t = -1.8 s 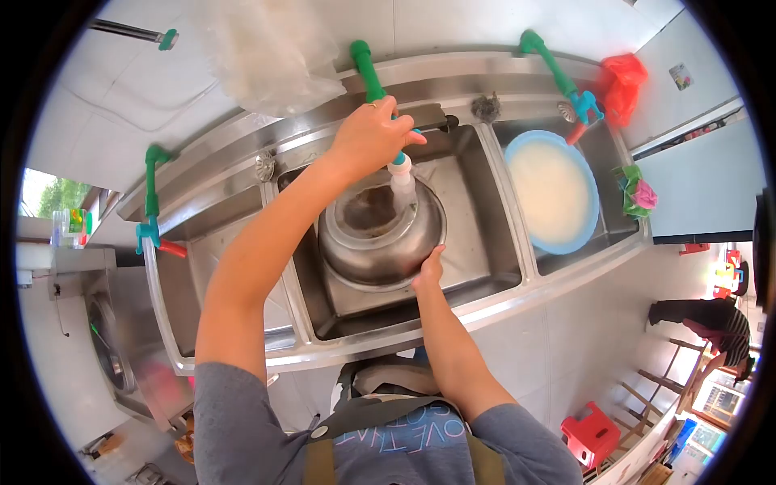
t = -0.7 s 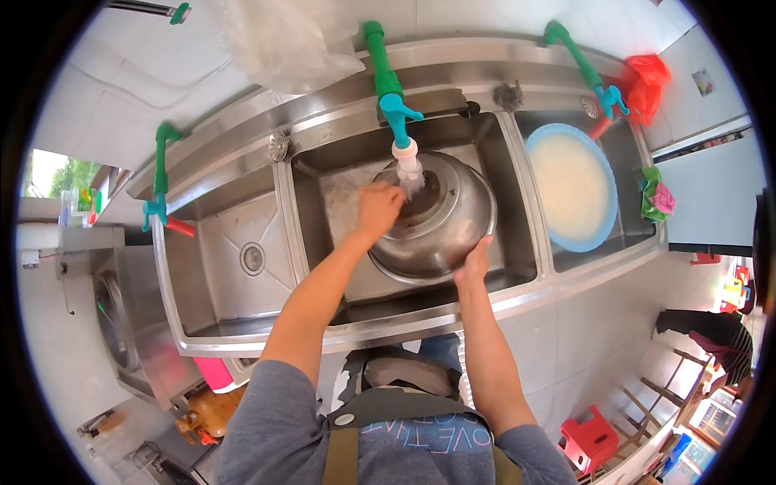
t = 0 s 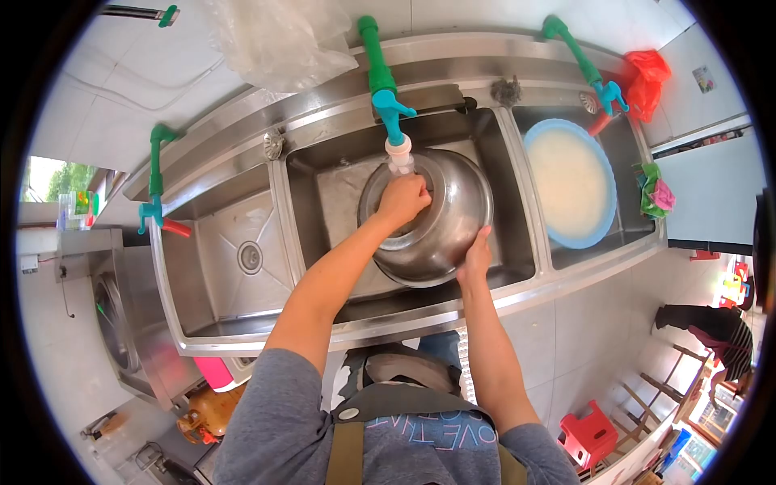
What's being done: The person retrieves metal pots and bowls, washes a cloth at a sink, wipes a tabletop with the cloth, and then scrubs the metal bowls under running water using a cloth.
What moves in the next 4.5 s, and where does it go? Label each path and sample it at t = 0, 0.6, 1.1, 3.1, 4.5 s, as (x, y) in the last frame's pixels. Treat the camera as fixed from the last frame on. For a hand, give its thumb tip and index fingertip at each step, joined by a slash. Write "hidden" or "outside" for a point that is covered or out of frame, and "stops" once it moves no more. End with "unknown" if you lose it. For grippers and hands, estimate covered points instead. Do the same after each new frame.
large stainless steel bowl: (427, 218) (419, 232) (407, 248) hidden (344, 239)
pink cloth: (662, 195) (662, 195) (662, 195) hidden (362, 175)
left hand: (425, 195)/(421, 194) (367, 260)/(389, 261) (338, 266)/(354, 263) (387, 252)/(393, 247) (301, 250)/(315, 260)
right hand: (490, 227)/(471, 226) (463, 269)/(442, 263) (636, 268)/(634, 265) (607, 251)/(602, 249) (354, 194)/(355, 185)

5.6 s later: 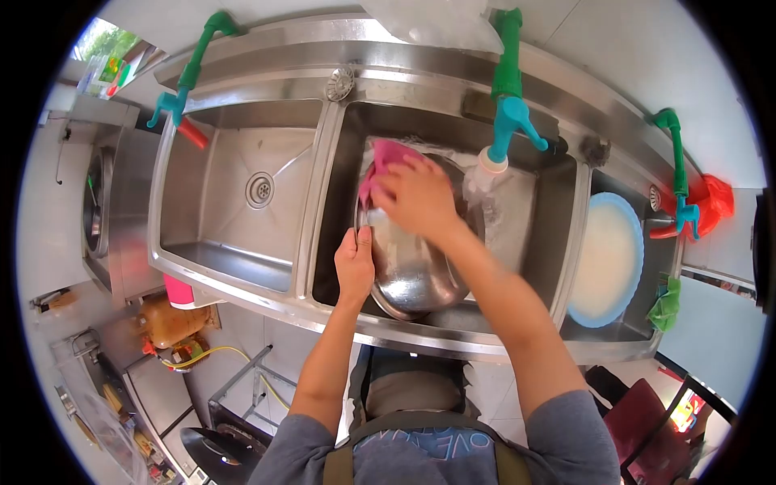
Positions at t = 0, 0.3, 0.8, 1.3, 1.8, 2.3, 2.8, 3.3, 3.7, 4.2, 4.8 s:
large stainless steel bowl: (418, 240) (393, 238) (413, 223) (427, 237) (441, 234) (473, 235) (440, 225) (452, 211) (447, 207) (419, 228) (431, 235)
pink cloth: (388, 164) (458, 185) (462, 254) (473, 192) (468, 166) (418, 192) (428, 234) (436, 276) (422, 236) (480, 218) (487, 201)
left hand: (364, 228)/(368, 248) (332, 235)/(346, 243) (372, 261)/(382, 253) (364, 240)/(382, 236) (376, 221)/(387, 236) (413, 217)/(414, 226) (375, 219)/(381, 228) (410, 250)/(425, 254) (406, 240)/(416, 234) (357, 240)/(369, 245) (362, 235)/(372, 239)
right hand: (385, 192)/(382, 177) (450, 182)/(455, 182) (428, 287)/(443, 264) (466, 204)/(469, 197) (459, 181)/(465, 166) (418, 212)/(420, 208) (512, 199)/(498, 207) (416, 269)/(429, 269) (412, 249)/(417, 231) (466, 227)/(481, 214) (491, 189)/(484, 195)

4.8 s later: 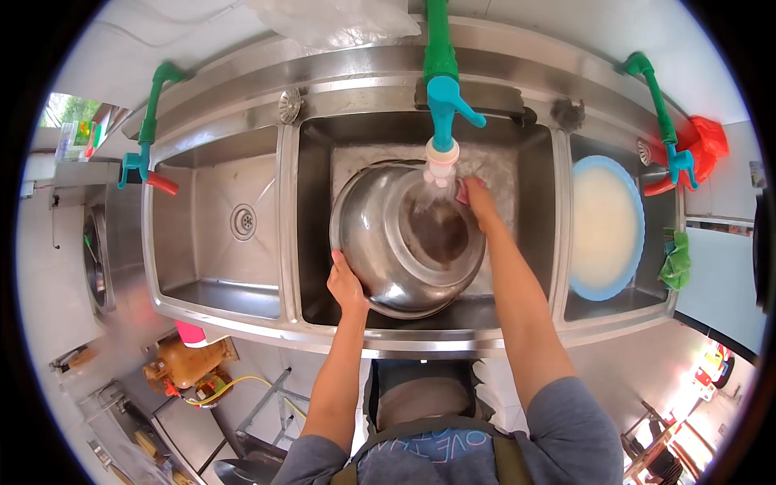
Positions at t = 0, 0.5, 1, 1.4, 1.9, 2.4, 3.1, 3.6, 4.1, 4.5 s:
large stainless steel bowl: (407, 238) (430, 241) (454, 222) (455, 234) (418, 205) (378, 245) (448, 233) (476, 213) (438, 236) (448, 241)
pink cloth: (466, 190) (416, 208) (496, 197) (471, 154) (485, 174) (502, 200) (485, 85) stops
left hand: (336, 251)/(350, 252) (359, 216)/(370, 229) (413, 180)/(408, 196) (404, 191)/(400, 202) (366, 241)/(376, 233) (400, 277)/(386, 255) (369, 256)/(391, 250) (405, 252)/(418, 246) (358, 236)/(370, 236) (363, 242)/(382, 244)
right hand: (464, 177)/(459, 184) (414, 233)/(420, 211) (491, 186)/(490, 181) (461, 154)/(462, 159) (490, 243)/(475, 239) (518, 171)/(514, 184) (537, 219)/(504, 222) (529, 246)/(509, 236) (537, 237)/(516, 237) (540, 251)/(506, 243)

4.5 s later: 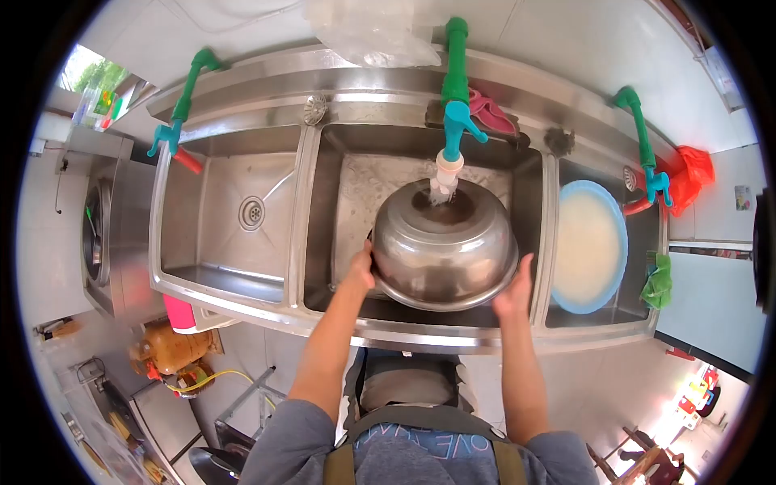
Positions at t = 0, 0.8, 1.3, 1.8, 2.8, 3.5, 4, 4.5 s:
large stainless steel bowl: (444, 244) (432, 238) (503, 233) (492, 277) (439, 230) (407, 223) (382, 208) (395, 215)
pink cloth: (490, 113) (490, 113) (490, 113) (490, 113) (490, 113) (490, 113) (480, 108) (422, 261)
left hand: (367, 239)/(383, 243) (356, 231)/(361, 240) (421, 224)/(426, 231) (440, 203)/(453, 212) (378, 256)/(369, 235) (359, 267)/(356, 258) (342, 252)/(340, 244) (349, 249)/(348, 250)
right hand: (524, 257)/(495, 250) (508, 227)/(489, 235) (549, 271)/(535, 275) (546, 317)/(552, 325) (509, 260)/(502, 258) (443, 287)/(441, 296) (483, 117)/(484, 98) (431, 262)/(428, 256)

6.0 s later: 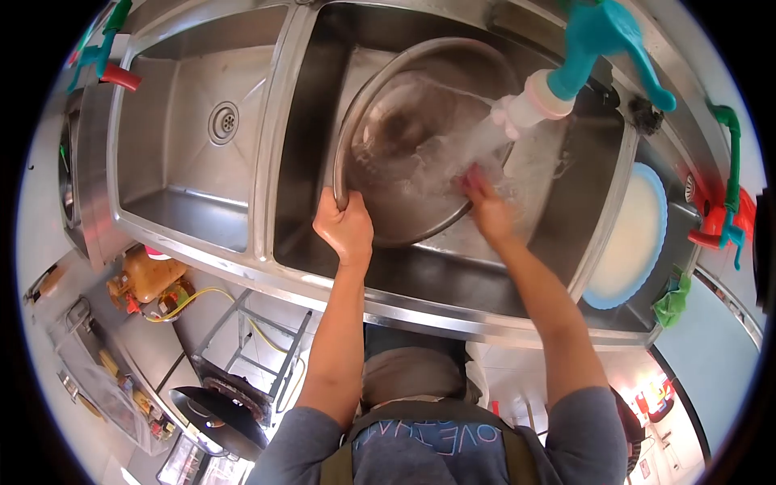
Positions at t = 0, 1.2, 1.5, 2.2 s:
pink cloth: (470, 179) (460, 195) (455, 198) (490, 180)
left hand: (351, 196)/(348, 205) (353, 192)/(347, 204) (352, 192)/(349, 198) (348, 194)/(346, 186)
right hand: (475, 204)/(463, 191) (470, 214)/(467, 202) (468, 216)/(459, 205) (480, 193)/(488, 191)

